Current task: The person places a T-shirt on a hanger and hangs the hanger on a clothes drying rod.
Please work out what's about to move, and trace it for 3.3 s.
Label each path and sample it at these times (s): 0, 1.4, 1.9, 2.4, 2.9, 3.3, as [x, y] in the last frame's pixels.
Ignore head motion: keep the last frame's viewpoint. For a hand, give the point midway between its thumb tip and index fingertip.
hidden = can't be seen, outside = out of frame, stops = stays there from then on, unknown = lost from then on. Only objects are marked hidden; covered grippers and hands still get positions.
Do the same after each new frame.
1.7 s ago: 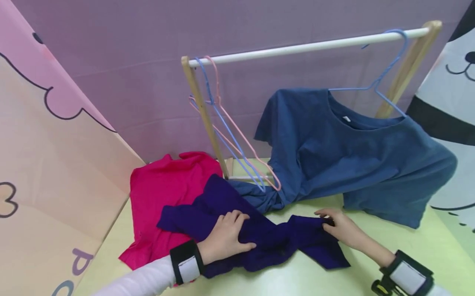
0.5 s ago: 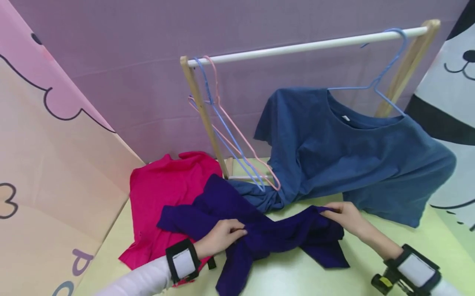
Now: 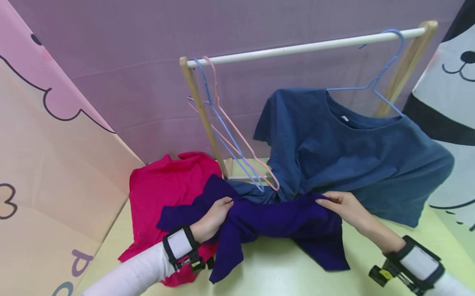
dark purple T-shirt: [263, 220] [258, 213] [251, 220] [248, 223] stops
pink wire hanger: [230, 132] [230, 132] [230, 132] [229, 121] [232, 110] [245, 101]
left hand: [238, 205] [231, 190] [235, 193] [238, 208] stops
right hand: [317, 201] [301, 184] [251, 154] [250, 133] [258, 118] [273, 107]

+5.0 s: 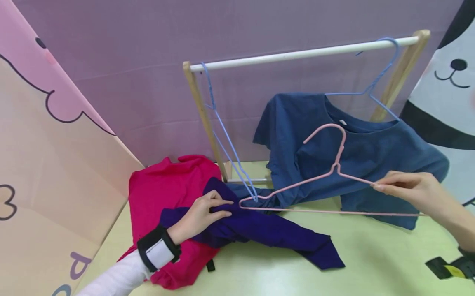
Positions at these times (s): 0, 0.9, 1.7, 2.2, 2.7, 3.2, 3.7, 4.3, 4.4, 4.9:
pink wire hanger: [335, 183] [336, 191] [337, 193] [333, 195] [311, 201] [278, 209] [262, 216] [255, 219] [252, 219] [247, 217]
left hand: [232, 209] [233, 216] [234, 217] [238, 214] [246, 213] [252, 215] [252, 217] [247, 220] [245, 219] [241, 218]
right hand: [377, 186] [373, 193] [370, 195] [365, 198] [343, 205] [313, 215] [294, 224] [297, 229] [300, 226] [283, 227]

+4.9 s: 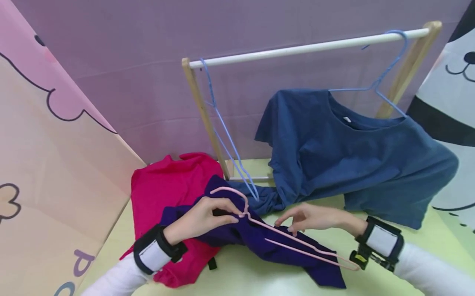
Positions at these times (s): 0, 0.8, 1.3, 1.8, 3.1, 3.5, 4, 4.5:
dark purple T-shirt: [251, 234] [250, 227] [252, 224] [258, 227] [257, 233] [266, 233] [275, 233] [299, 203]
pink wire hanger: [248, 218] [240, 205] [233, 199] [231, 201] [263, 216] [284, 215] [307, 202] [327, 152]
left hand: [241, 218] [234, 205] [228, 202] [227, 206] [247, 221] [249, 218] [243, 211] [233, 212]
right hand: [284, 227] [291, 247] [311, 238] [332, 222] [309, 233] [337, 236] [356, 233] [374, 194]

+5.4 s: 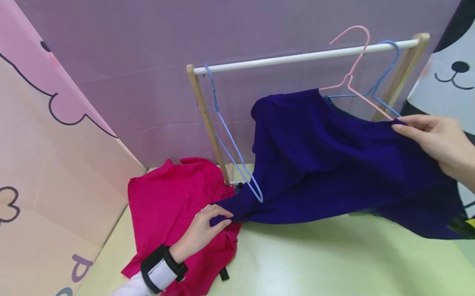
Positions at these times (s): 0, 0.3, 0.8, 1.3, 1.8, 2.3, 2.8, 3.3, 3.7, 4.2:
pink wire hanger: [349, 82] [345, 92] [345, 96] stops
magenta T-shirt: [176, 214] [176, 214] [176, 214] [176, 214] [176, 214] [186, 213] [188, 207] [197, 215] [205, 218] [251, 220]
left hand: [232, 219] [231, 222] [227, 229] [213, 237] [209, 256] [205, 249] [197, 233] [198, 195] [201, 168] [249, 156]
right hand: [393, 125] [388, 132] [385, 137] [388, 135] [369, 166] [344, 219] [345, 234] [346, 235] [342, 232] [305, 217]

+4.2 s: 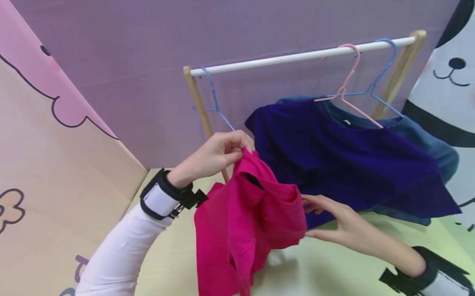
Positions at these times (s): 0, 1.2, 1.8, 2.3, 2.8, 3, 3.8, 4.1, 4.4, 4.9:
magenta T-shirt: [249, 220] [260, 237] [262, 238] [263, 233] [266, 221] [266, 220] [257, 232] stops
blue wire hanger: [223, 120] [223, 120] [223, 120] [223, 120] [223, 120] [223, 120] [223, 120] [223, 120] [226, 135] [225, 129]
left hand: [247, 157] [262, 200] [261, 217] [243, 200] [237, 188] [234, 187] [237, 194] [236, 198] [236, 200] [233, 202]
right hand: [304, 217] [294, 214] [290, 221] [319, 212] [330, 194] [328, 191] [271, 167] [246, 155] [243, 146] [245, 137]

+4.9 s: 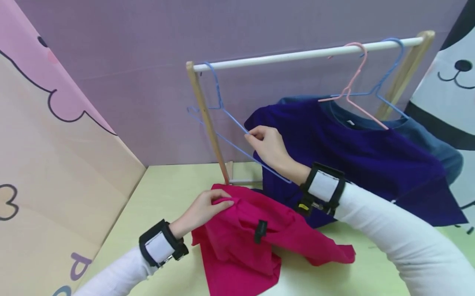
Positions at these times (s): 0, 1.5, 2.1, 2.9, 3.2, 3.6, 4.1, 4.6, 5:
blue wire hanger: [229, 127] [304, 146] [338, 174] [330, 198] [335, 198] [329, 202] [304, 205] [294, 206] [274, 206]
left hand: [234, 202] [233, 198] [228, 196] [229, 199] [230, 201] [232, 207] [238, 215] [238, 210] [244, 207]
right hand: [247, 136] [342, 167] [385, 190] [379, 212] [382, 211] [374, 214] [349, 219] [334, 218] [313, 217]

